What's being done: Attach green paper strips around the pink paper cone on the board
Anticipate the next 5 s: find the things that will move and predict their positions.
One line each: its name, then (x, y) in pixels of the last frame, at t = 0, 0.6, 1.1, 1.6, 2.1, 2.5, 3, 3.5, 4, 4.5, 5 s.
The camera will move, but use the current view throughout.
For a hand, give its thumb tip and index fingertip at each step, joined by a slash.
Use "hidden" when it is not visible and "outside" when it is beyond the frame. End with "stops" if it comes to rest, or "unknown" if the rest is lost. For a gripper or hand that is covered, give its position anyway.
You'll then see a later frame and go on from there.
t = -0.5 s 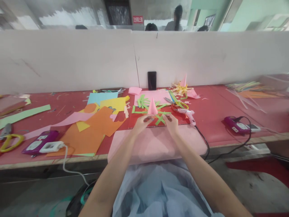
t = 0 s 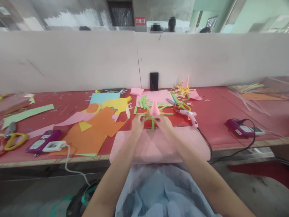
pink hot glue gun: (191, 116) (190, 115) (192, 113) (185, 110) (170, 112) (170, 112) (169, 112) (168, 112) (167, 111) (186, 108) (192, 113)
left hand: (143, 118)/(146, 117) (146, 119)/(148, 117) (149, 119)/(150, 118) (153, 125)/(155, 120) (153, 124)/(154, 121) (152, 123)/(154, 120) (151, 122)/(154, 120) stops
right hand: (153, 119)/(154, 121) (188, 117)/(195, 118) (190, 117)/(196, 116) (182, 115)/(188, 113) (170, 118)/(174, 114) (170, 119)/(173, 115) (172, 119)/(173, 115) (173, 119)/(172, 114) (173, 119)/(171, 113) (183, 112)/(189, 111) (189, 115)/(195, 113)

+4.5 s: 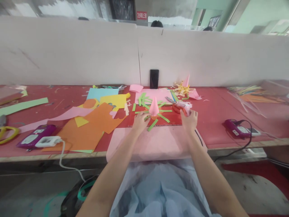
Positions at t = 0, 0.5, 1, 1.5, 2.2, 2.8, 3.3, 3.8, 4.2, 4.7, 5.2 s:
pink hot glue gun: (185, 107) (190, 112) stops
left hand: (149, 118)/(152, 116) (149, 118)/(151, 117) (148, 128)/(148, 128) (151, 126)/(151, 126) (153, 126)/(153, 128) (154, 125)/(153, 128) (154, 125)/(153, 127) (153, 125)/(152, 126) (152, 118)/(153, 117) (157, 122)/(154, 116) (158, 123)/(154, 117)
right hand: (182, 110)/(188, 110) (187, 114)/(193, 112) (163, 120)/(161, 121) (160, 118)/(159, 120) (157, 119)/(156, 120) (156, 119)/(156, 120) (157, 119)/(157, 121) (157, 119)/(156, 119) (159, 117)/(158, 118) stops

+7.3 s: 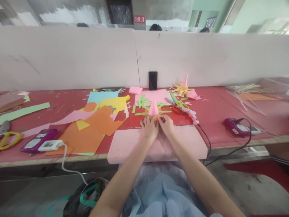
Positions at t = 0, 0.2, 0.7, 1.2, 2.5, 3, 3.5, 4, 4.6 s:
pink paper cone with green strips: (154, 110) (154, 109) (153, 109) (153, 109) (154, 110) (159, 98) (153, 104) (153, 105) (158, 98)
pink hot glue gun: (191, 114) (191, 114) (191, 113) (207, 110) (209, 116) stops
left hand: (156, 122)/(153, 118) (155, 120)/(154, 116) (152, 119)/(154, 115) (153, 119)/(154, 117) (148, 120)/(150, 114) (138, 115)/(140, 112) (151, 115)/(150, 114) (150, 115)/(149, 113) (143, 114)/(143, 120)
right hand: (160, 118)/(159, 119) (170, 115)/(168, 115) (194, 119)/(195, 120) (210, 116)/(210, 118) (154, 99)/(155, 101) (164, 85)/(163, 86) (157, 95)/(155, 95) (155, 93)/(152, 94) (160, 86)/(159, 88)

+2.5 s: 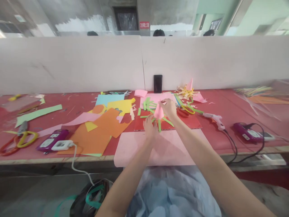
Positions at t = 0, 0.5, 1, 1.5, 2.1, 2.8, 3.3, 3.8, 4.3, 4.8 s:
pink paper cone with green strips: (159, 112) (164, 100) (158, 107) (158, 107) (164, 101) (164, 108) (164, 106) (166, 105) (168, 103) (167, 105)
left hand: (153, 122)/(155, 116) (143, 117)/(146, 114) (156, 118)/(155, 117) (155, 117)/(154, 115) (148, 116)/(148, 122) (147, 116)/(148, 123) (145, 116)/(148, 123) (145, 116)/(149, 123) (141, 119)/(147, 122) (141, 117)/(143, 112)
right hand: (159, 101)/(160, 103) (169, 88)/(168, 89) (163, 97)/(161, 98) (160, 96)/(158, 97) (165, 89)/(164, 91) (164, 94)/(162, 96) (166, 95)/(163, 98) (168, 92)/(168, 94) (172, 89)/(168, 91) (171, 92)/(166, 93)

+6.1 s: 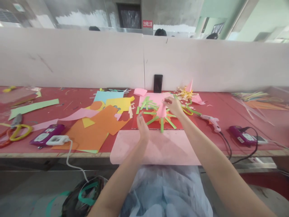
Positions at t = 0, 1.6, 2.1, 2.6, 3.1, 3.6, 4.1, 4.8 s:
pink hot glue gun: (213, 121) (212, 117) (183, 111) (177, 116) (178, 116) (178, 116) (175, 114) (174, 114)
left hand: (140, 116)/(143, 111) (154, 123)/(156, 121) (157, 122)/(157, 119) (158, 123)/(158, 120) (161, 125)/(163, 119) (161, 126)/(164, 119) (159, 127)/(162, 124) (159, 127)/(162, 124)
right hand: (162, 101)/(163, 101) (207, 120)/(214, 119) (181, 116)/(186, 114) (177, 121)/(181, 118) (178, 121)/(181, 118) (177, 120)/(181, 118) (175, 120)/(177, 116) (177, 120)/(177, 116)

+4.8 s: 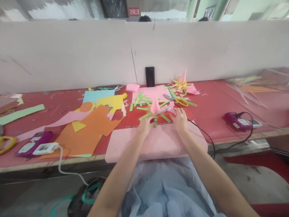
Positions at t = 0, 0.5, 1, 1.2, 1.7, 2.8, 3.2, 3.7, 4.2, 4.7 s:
pink hot glue gun: (169, 108) (168, 107) (168, 107) (172, 107) (174, 106) (174, 106) (174, 106) (175, 106) (184, 103) (184, 104)
left hand: (155, 122)/(158, 119) (155, 123)/(157, 119) (155, 122)/(157, 118) (156, 122)/(159, 118) (154, 121)/(155, 113) (159, 122)/(156, 115) (160, 122)/(156, 115) (154, 116)/(154, 113) (157, 97)/(157, 96) (153, 91)/(155, 91)
right hand: (172, 113)/(172, 109) (172, 113)/(172, 109) (171, 112)/(172, 108) (174, 111)/(176, 108) (175, 111)/(178, 107) (174, 112)/(178, 108) (174, 112)/(178, 108) (174, 111)/(178, 107) (182, 108)/(187, 106) (182, 108)/(187, 106)

